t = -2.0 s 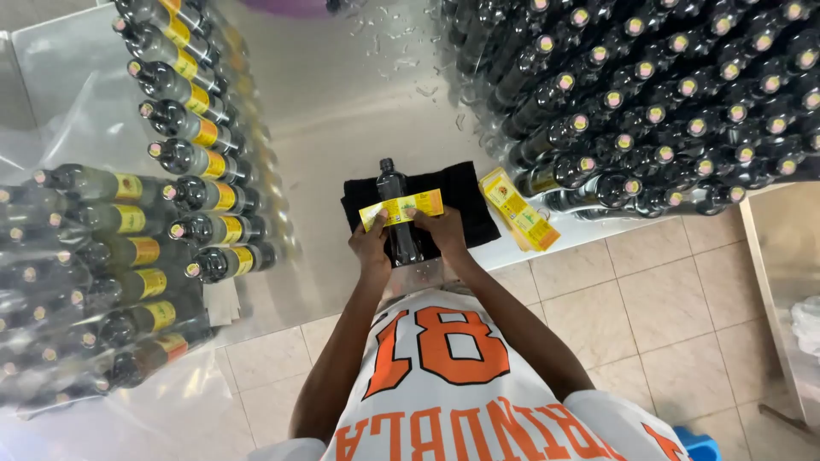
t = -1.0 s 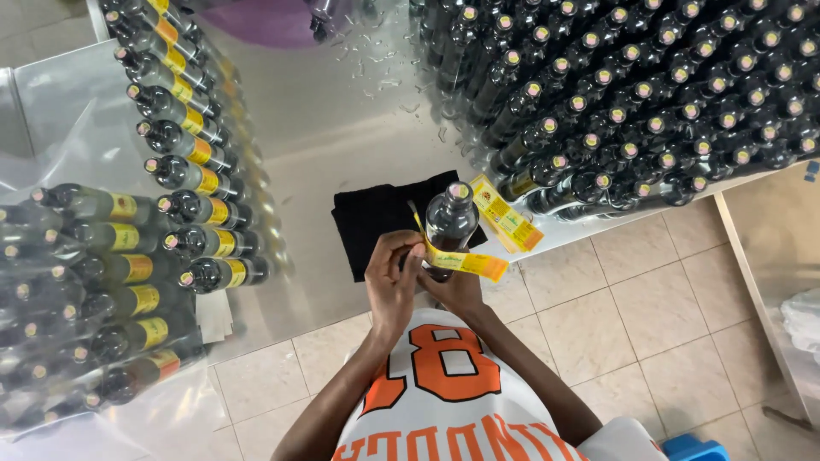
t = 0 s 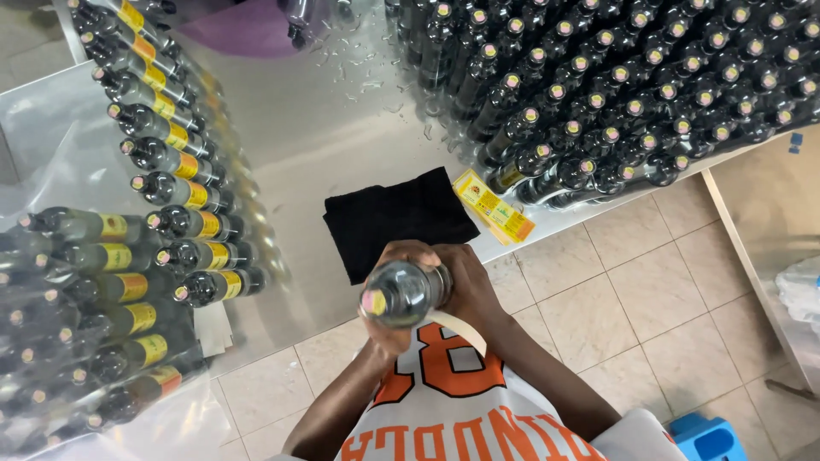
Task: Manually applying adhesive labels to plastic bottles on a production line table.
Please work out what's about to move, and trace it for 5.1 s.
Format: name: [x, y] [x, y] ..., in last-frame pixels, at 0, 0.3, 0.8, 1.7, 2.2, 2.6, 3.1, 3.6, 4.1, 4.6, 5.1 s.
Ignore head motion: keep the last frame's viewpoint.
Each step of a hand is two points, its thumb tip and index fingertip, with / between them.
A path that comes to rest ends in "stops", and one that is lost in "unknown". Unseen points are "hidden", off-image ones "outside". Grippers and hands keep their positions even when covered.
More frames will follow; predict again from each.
clear plastic bottle: [405, 293] [391, 235] [400, 220] [424, 225] [434, 238] [428, 239] [428, 236] [425, 235] [419, 227] [411, 232] [372, 252]
yellow adhesive label: [451, 320] [418, 248] [423, 229] [428, 246] [441, 256] [440, 253] [441, 241] [438, 239] [431, 231] [426, 236] [381, 253]
left hand: [361, 316]/[388, 258] [344, 228]/[387, 206] [415, 251]/[382, 199] [444, 268]/[407, 211] [433, 251]/[388, 200] [438, 252]/[389, 200] [436, 247]/[400, 200] [446, 247]/[416, 207] [456, 238]/[429, 202] [411, 224]/[405, 196] [409, 275]/[393, 242]
right hand: [410, 292]/[429, 259] [400, 301]/[404, 284] [420, 265]/[425, 249] [440, 272]/[462, 230] [444, 279]/[474, 239] [442, 279]/[471, 242] [444, 273]/[475, 240] [441, 270]/[470, 245] [436, 264]/[465, 242] [430, 270]/[456, 245] [403, 281]/[407, 241]

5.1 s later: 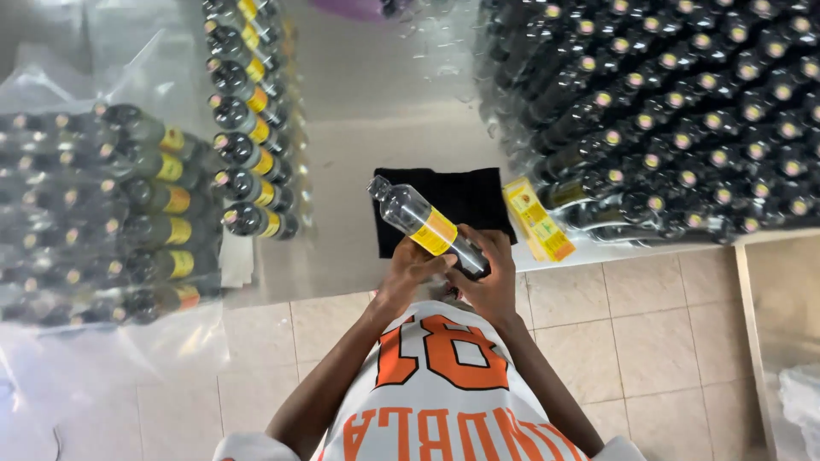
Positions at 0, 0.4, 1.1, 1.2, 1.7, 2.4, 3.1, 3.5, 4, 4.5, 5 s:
clear plastic bottle: [428, 228] [289, 273] [259, 258] [256, 260] [262, 256] stops
yellow adhesive label: [434, 232] [305, 268] [277, 256] stops
clear plastic bottle: hidden hidden hidden hidden hidden [562, 33] [505, 125] [467, 182] [450, 195] stops
yellow adhesive label: hidden hidden hidden hidden [529, 210] [557, 215] [540, 225] [517, 235] [493, 232] [480, 234] [470, 234]
left hand: [456, 260]/[446, 225] [318, 276]/[290, 267] [292, 254]/[240, 258] [293, 254]/[237, 263] [374, 249]/[352, 241] [547, 57]/[521, 23] [470, 126]/[455, 127] [456, 182]/[429, 183] [442, 191]/[421, 192] [440, 203]/[410, 189] [436, 195]/[410, 188]
right hand: [447, 265]/[463, 227] [419, 273]/[419, 237] [443, 263]/[446, 233] [456, 251]/[465, 224] [527, 232]/[536, 224] [561, 256]/[566, 249] [553, 235]/[552, 230] [532, 243]/[532, 238] [506, 235]/[506, 231] [493, 234]/[493, 230] [484, 236]/[477, 232]

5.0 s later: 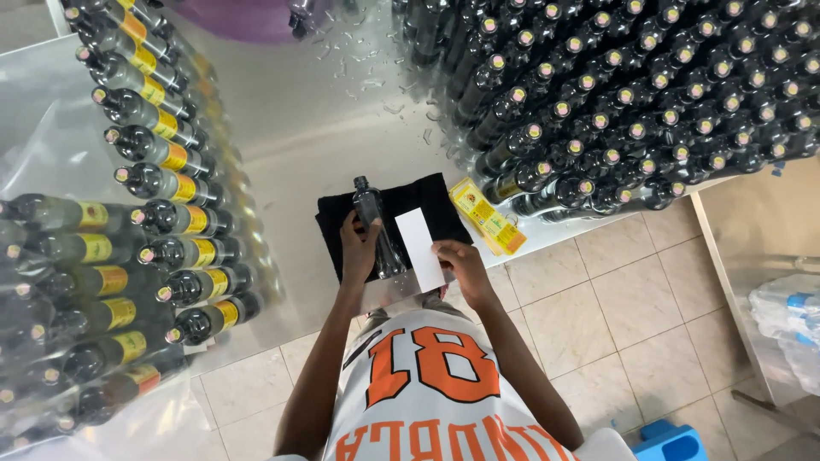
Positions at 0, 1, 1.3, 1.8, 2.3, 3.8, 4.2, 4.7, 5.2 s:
clear plastic bottle: [375, 228] [356, 229] [356, 229] [356, 229] [356, 229] [356, 229] [356, 229] [356, 227] [371, 225]
yellow adhesive label: [420, 250] [350, 266] [349, 262] [344, 270] [352, 264] [355, 275] [352, 275] [353, 277] [349, 287]
folded black cloth: [392, 227] [392, 227] [392, 227] [393, 226] [368, 217] [364, 227] [382, 225] [389, 229] [389, 229]
left hand: [379, 217]/[355, 213] [332, 252]/[335, 256] [331, 249]/[335, 253] [335, 255]/[338, 262] [337, 249]/[340, 253] [347, 253]/[352, 258] [343, 255]/[347, 260] [347, 260]/[346, 269] [342, 269]/[342, 275]
right hand: [434, 249]/[427, 246] [418, 227]/[432, 209] [423, 229]/[434, 212] [432, 237]/[449, 234] [356, 245]/[358, 230] [381, 268]/[379, 259] [448, 230]/[449, 228] [377, 247]/[398, 218] [380, 262]/[397, 232]

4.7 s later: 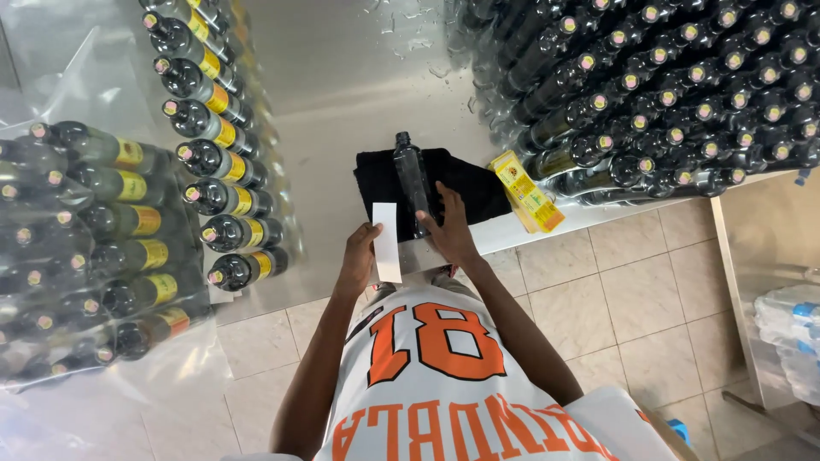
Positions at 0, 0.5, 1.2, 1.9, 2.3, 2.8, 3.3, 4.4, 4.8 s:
yellow adhesive label: [386, 242] [382, 251] [420, 221] [472, 202] [481, 197] [505, 225] [516, 224] [486, 230] [520, 218]
left hand: [381, 224]/[379, 234] [376, 233]/[376, 238] [414, 209]/[415, 214] [445, 186]/[444, 178] [447, 182]/[446, 176] [472, 206]/[471, 201] [492, 220]/[493, 212] [478, 203]/[477, 173] [491, 219]/[502, 201]
right hand: [418, 212]/[438, 185] [417, 228]/[434, 200] [455, 204]/[454, 186] [529, 281]/[507, 227] [637, 407]/[574, 354] [576, 334]/[554, 304] [505, 240]/[532, 208] [560, 231]/[549, 217] [555, 220]/[549, 218]

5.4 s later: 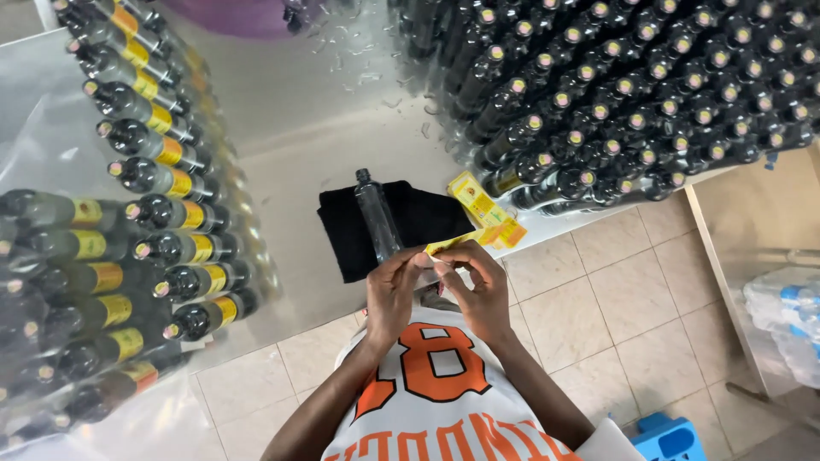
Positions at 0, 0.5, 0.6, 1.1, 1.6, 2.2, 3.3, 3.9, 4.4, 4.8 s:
yellow adhesive label: [455, 241] [385, 234] [392, 226] [399, 248] [426, 233] [371, 235] [378, 225] [384, 217] stops
white label backing strip: hidden [157, 329] [97, 352] [164, 306] hidden hidden hidden hidden hidden hidden
left hand: [421, 255]/[430, 248] [92, 382]/[99, 368] [58, 416]/[65, 404] [180, 343]/[182, 345] [262, 348]/[250, 344] [369, 258]/[360, 233] [356, 227]/[357, 236] [362, 220]/[363, 230] stops
right hand: [430, 265]/[432, 258] [428, 215]/[419, 213] [428, 214]/[419, 212] [436, 239]/[428, 234] [449, 246]/[451, 238] [390, 281]/[385, 256] [388, 221]/[398, 222] [394, 214]/[400, 214] stops

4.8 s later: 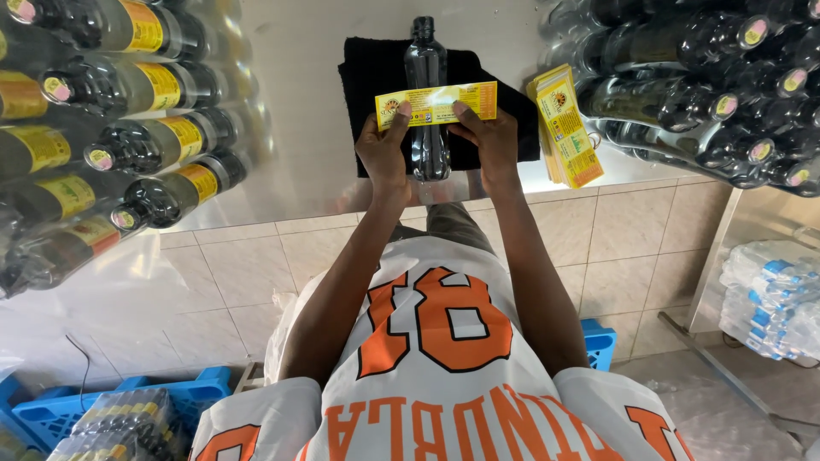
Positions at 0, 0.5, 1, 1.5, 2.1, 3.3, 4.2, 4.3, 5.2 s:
clear plastic bottle: [427, 100] [427, 100] [427, 100] [437, 102] [499, 90] [440, 146] [508, 160] [509, 166] [498, 142]
yellow adhesive label: [436, 105] [436, 106] [432, 107] [439, 100] [497, 156] [475, 162] [518, 192] [518, 192] [502, 175]
left hand: [412, 103]/[406, 118] [410, 104]/[404, 120] [411, 103]/[404, 116] [428, 93]/[412, 96] [451, 204]/[439, 188] [378, 147]/[414, 73] [526, 231]/[446, 78] [539, 234]/[464, 70] [527, 210]/[475, 109]
right hand: [452, 103]/[457, 104] [452, 106]/[457, 106] [444, 104]/[452, 107] [441, 137]/[441, 132] [430, 178]/[453, 143] [434, 256]/[452, 168] [473, 242]/[526, 174] [475, 245]/[533, 174] [496, 211]/[565, 192]

